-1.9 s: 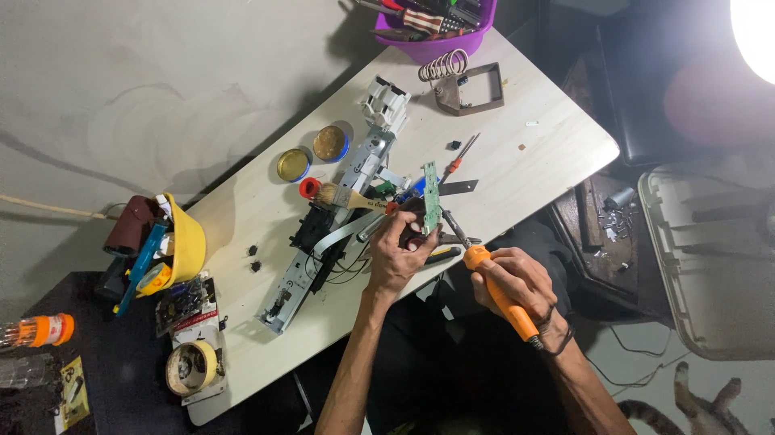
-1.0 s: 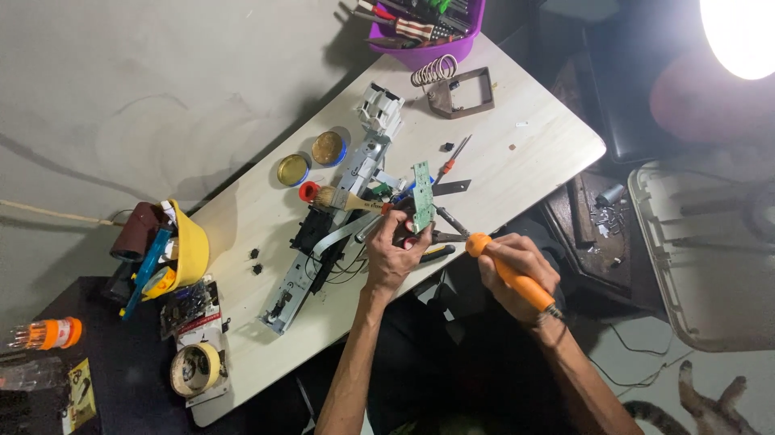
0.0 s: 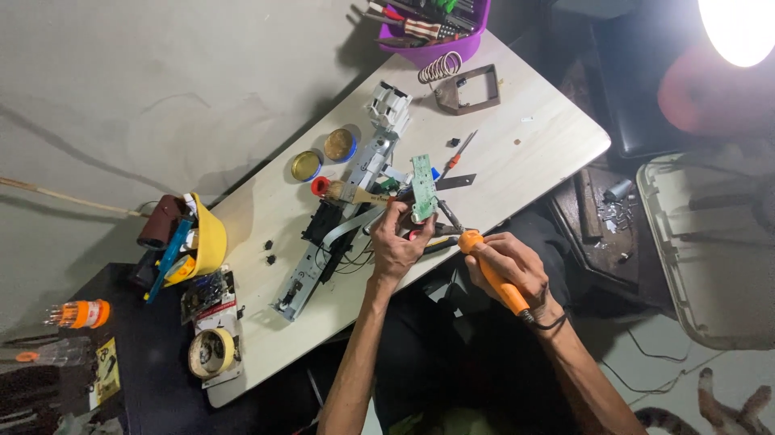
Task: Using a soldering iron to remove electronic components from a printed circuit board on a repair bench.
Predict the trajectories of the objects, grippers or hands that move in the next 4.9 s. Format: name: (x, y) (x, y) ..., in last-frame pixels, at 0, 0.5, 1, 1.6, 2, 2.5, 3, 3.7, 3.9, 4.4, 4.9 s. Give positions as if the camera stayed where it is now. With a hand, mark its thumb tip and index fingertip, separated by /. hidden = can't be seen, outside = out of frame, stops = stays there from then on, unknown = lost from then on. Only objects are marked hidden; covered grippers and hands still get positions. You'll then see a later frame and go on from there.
orange-handled soldering iron: (481, 255) (479, 257) (482, 252) (482, 251) (479, 253) (528, 221) (527, 203) (519, 189) stops
left hand: (436, 216)/(417, 215) (436, 216)/(416, 214) (435, 217)/(415, 215) (434, 217)/(416, 215) (434, 217)/(417, 214) (431, 220)/(413, 214) (426, 218)/(410, 206) (425, 224)/(409, 206) stops
right hand: (468, 258)/(474, 249) (467, 258)/(473, 250) (473, 259)/(479, 246) (472, 255)/(477, 241) (468, 257)/(472, 245) (525, 214)/(521, 209) (533, 193)/(524, 196) (519, 177)/(512, 185) stops

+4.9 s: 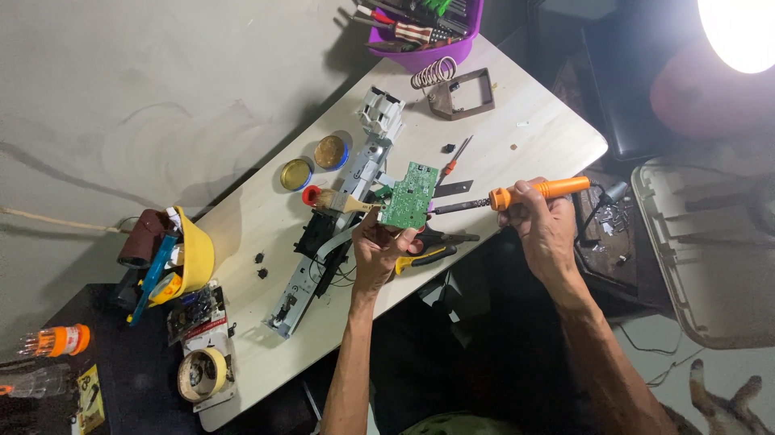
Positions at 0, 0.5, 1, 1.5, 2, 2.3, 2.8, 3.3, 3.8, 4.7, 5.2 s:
left hand: (421, 235)/(407, 213) (421, 235)/(408, 213) (414, 235)/(402, 218) (412, 239)/(399, 221) (414, 241)/(402, 221) (414, 238)/(401, 216) (414, 237)/(398, 214) (413, 237)/(398, 212) (416, 238)/(399, 223) stops
right hand: (517, 182)/(509, 187) (516, 182)/(510, 186) (511, 175)/(508, 185) (509, 173)/(509, 180) (506, 167)/(507, 177) (506, 166)/(505, 176) (507, 171)/(508, 181) stops

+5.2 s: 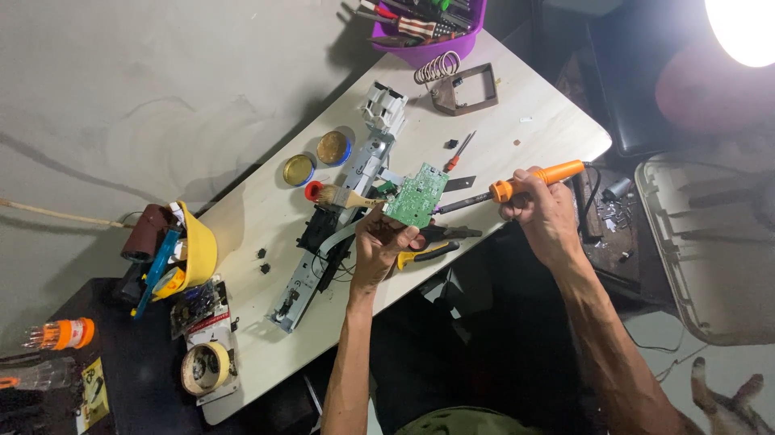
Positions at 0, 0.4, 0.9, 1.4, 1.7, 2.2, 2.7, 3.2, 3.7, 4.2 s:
right hand: (514, 170)/(511, 177) (517, 168)/(513, 174) (513, 172)/(511, 176) (514, 170)/(509, 178) (515, 172)/(510, 178) (521, 188)/(514, 190) (522, 183)/(512, 188) (521, 183)/(511, 189) (521, 182)/(512, 193) (531, 181)/(518, 190)

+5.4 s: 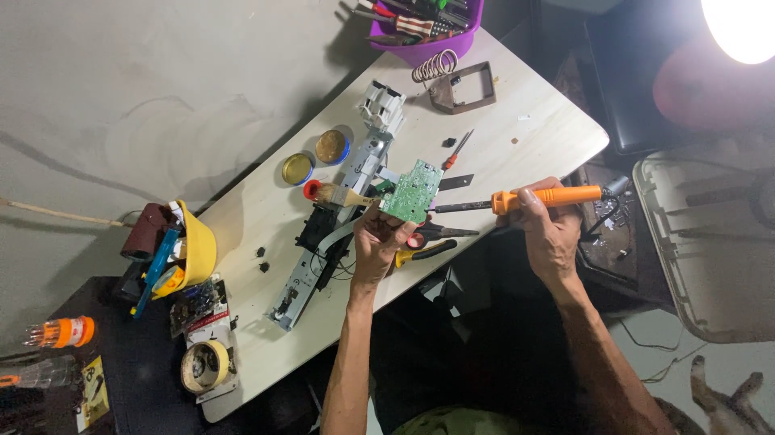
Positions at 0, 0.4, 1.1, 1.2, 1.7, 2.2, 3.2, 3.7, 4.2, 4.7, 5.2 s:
orange-handled soldering iron: (521, 201) (520, 214) (495, 263) (490, 265) (481, 270) (478, 272) (477, 272) (476, 272) (475, 272) (531, 238) (518, 220)
left hand: (416, 226)/(399, 222) (420, 225)/(405, 218) (420, 224)/(405, 216) (420, 223)/(406, 215) (419, 223)/(406, 203) (420, 223)/(407, 200) (421, 222)/(409, 200) (421, 221)/(408, 201) (420, 219)/(407, 200) (409, 222)/(395, 217) (408, 225)/(397, 205)
right hand: (521, 190)/(514, 193) (514, 206)/(509, 203) (477, 265)/(488, 256) (477, 268)/(487, 259) (472, 273)/(475, 268) (471, 273)/(471, 270) (468, 275)/(467, 270) (471, 273)/(469, 272) (468, 272)/(465, 270) (533, 230)/(526, 224) (523, 209)/(513, 212)

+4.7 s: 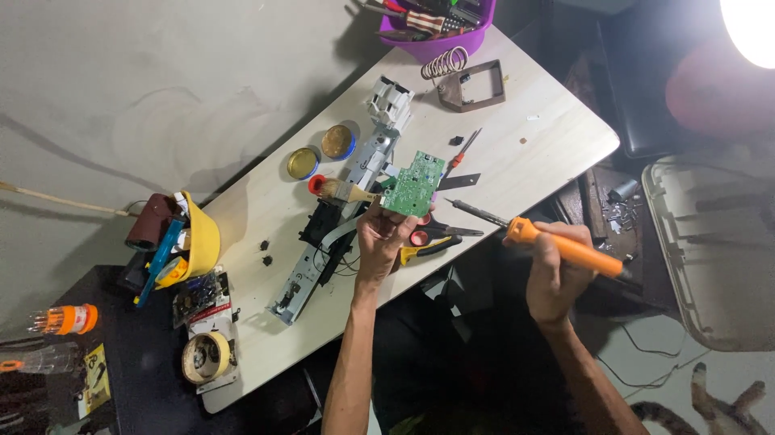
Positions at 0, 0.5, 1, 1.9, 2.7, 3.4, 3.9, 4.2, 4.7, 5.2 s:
orange-handled soldering iron: (538, 238) (525, 220) (522, 217) (521, 210) (523, 212) (524, 212) (524, 205) stops
right hand: (540, 230)/(533, 224) (531, 208)/(520, 212) (528, 209)/(519, 209) (526, 202)/(515, 203) (528, 202)/(520, 205) (528, 202)/(521, 205) (528, 193)/(520, 199) (529, 195)/(519, 197) (529, 193)/(518, 197) (528, 187)/(518, 192)

